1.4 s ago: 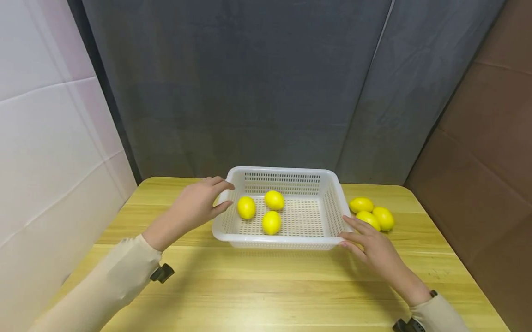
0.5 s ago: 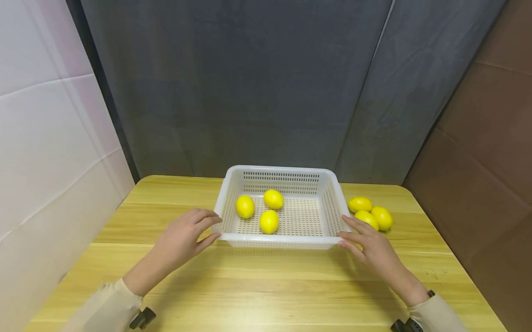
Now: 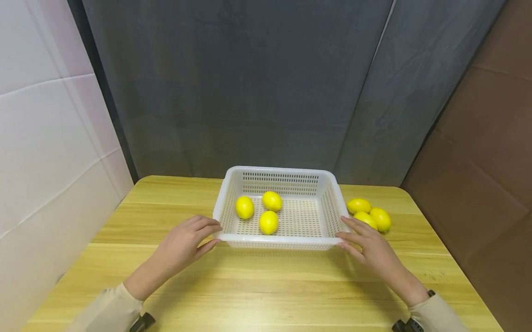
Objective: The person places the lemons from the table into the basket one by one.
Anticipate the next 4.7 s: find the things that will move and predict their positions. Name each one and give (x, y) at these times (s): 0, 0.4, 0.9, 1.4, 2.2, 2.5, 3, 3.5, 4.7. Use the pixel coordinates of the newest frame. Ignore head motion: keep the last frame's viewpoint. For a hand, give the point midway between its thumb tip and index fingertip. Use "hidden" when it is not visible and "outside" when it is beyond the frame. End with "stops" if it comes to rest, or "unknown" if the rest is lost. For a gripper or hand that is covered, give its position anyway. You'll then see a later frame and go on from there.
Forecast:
yellow lemon: (365, 221) (365, 221) (365, 221) (365, 221) (365, 222) (364, 222) (363, 221) (366, 218) (373, 210)
right hand: (326, 239) (335, 232) (348, 226) (351, 220) (347, 223) (347, 223) (346, 222) (350, 219) (357, 207)

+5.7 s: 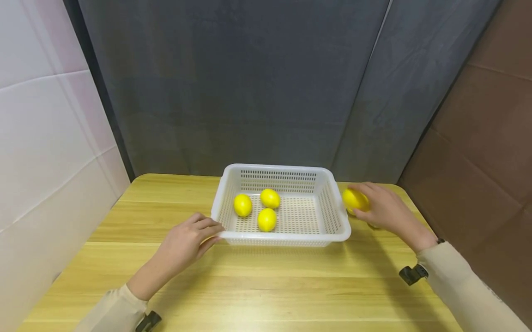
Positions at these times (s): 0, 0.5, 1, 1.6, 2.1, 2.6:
yellow lemon: (356, 200) (344, 197) (337, 195) (326, 188) (315, 183) (303, 178)
right hand: (338, 198) (327, 195) (320, 195) (309, 188) (299, 182) (289, 178)

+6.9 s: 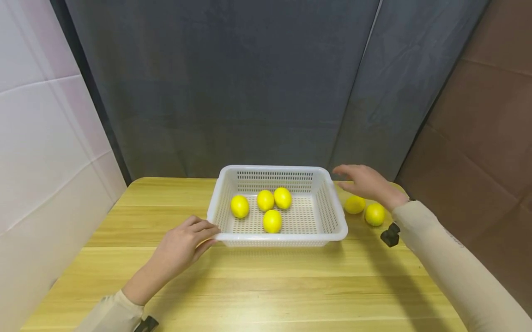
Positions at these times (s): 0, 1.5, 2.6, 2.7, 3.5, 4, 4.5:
yellow lemon: (375, 215) (375, 215) (374, 213) (374, 213) (385, 210) (390, 205) (387, 204)
right hand: (324, 179) (355, 206) (357, 211) (357, 211) (368, 208) (372, 203) (369, 202)

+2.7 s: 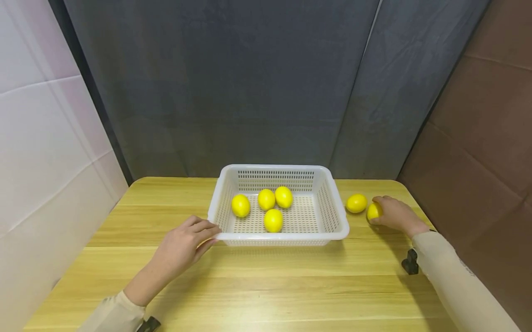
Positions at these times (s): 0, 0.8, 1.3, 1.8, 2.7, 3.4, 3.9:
yellow lemon: (376, 212) (387, 209) (392, 204) (388, 203) (367, 199) (360, 192) (351, 191)
right hand: (359, 209) (369, 206) (374, 201) (370, 201) (350, 197) (341, 191) (333, 190)

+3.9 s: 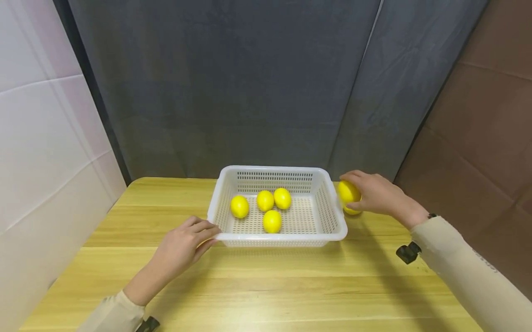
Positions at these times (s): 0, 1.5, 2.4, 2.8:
yellow lemon: (349, 193) (320, 188) (316, 180) (313, 177)
right hand: (331, 191) (303, 188) (300, 180) (297, 178)

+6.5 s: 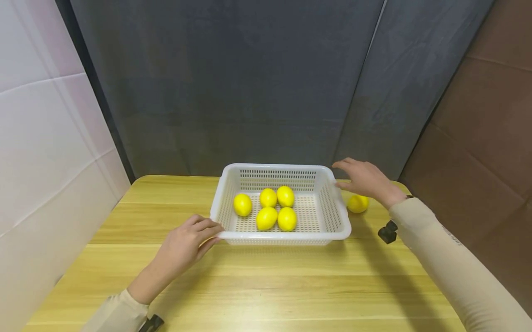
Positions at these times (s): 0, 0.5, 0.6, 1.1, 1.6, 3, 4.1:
yellow lemon: (357, 204) (357, 204) (357, 204) (357, 202) (356, 202) (370, 183) (360, 176)
right hand: (322, 176) (340, 182) (341, 186) (339, 198) (339, 201) (352, 184) (342, 177)

